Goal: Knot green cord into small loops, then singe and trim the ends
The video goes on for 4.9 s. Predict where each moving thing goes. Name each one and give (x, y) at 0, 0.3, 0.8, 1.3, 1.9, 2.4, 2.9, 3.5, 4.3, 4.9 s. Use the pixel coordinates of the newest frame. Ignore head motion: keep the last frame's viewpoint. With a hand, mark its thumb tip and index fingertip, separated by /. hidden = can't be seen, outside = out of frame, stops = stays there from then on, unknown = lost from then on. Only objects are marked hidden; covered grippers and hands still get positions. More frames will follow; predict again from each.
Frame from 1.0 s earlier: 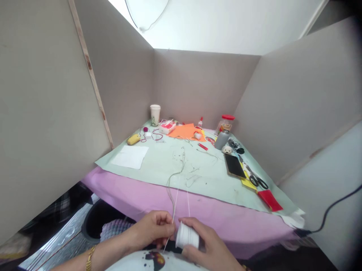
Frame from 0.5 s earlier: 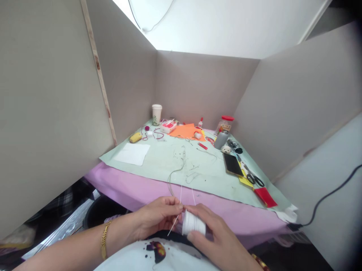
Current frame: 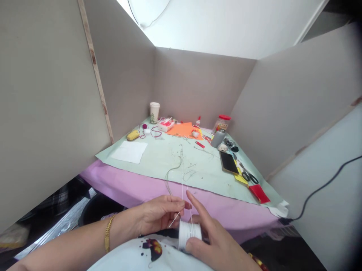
spool of white cord: (189, 236) (190, 238) (215, 195) (223, 159) (216, 164) stops
black-handled scissors: (247, 174) (247, 174) (247, 174) (247, 174) (247, 174) (252, 175) (222, 205) (212, 195) (211, 196) (206, 192)
length of white cord: (179, 214) (183, 214) (181, 200) (186, 188) (185, 192) (184, 193) stops
left hand: (187, 205)/(190, 206) (192, 202)/(188, 207) (190, 190)/(184, 199) (190, 178)/(187, 185) (189, 181)/(185, 187) (188, 181)/(184, 187) (189, 182)/(185, 189) stops
right hand: (190, 242)/(187, 194) (191, 242)/(190, 193) (214, 191)/(207, 190) (215, 161)/(214, 160) (252, 177)/(253, 178) (251, 177)/(252, 175) (218, 201)/(211, 207) (205, 192)/(205, 201) (204, 194)/(202, 198) (201, 189)/(200, 198)

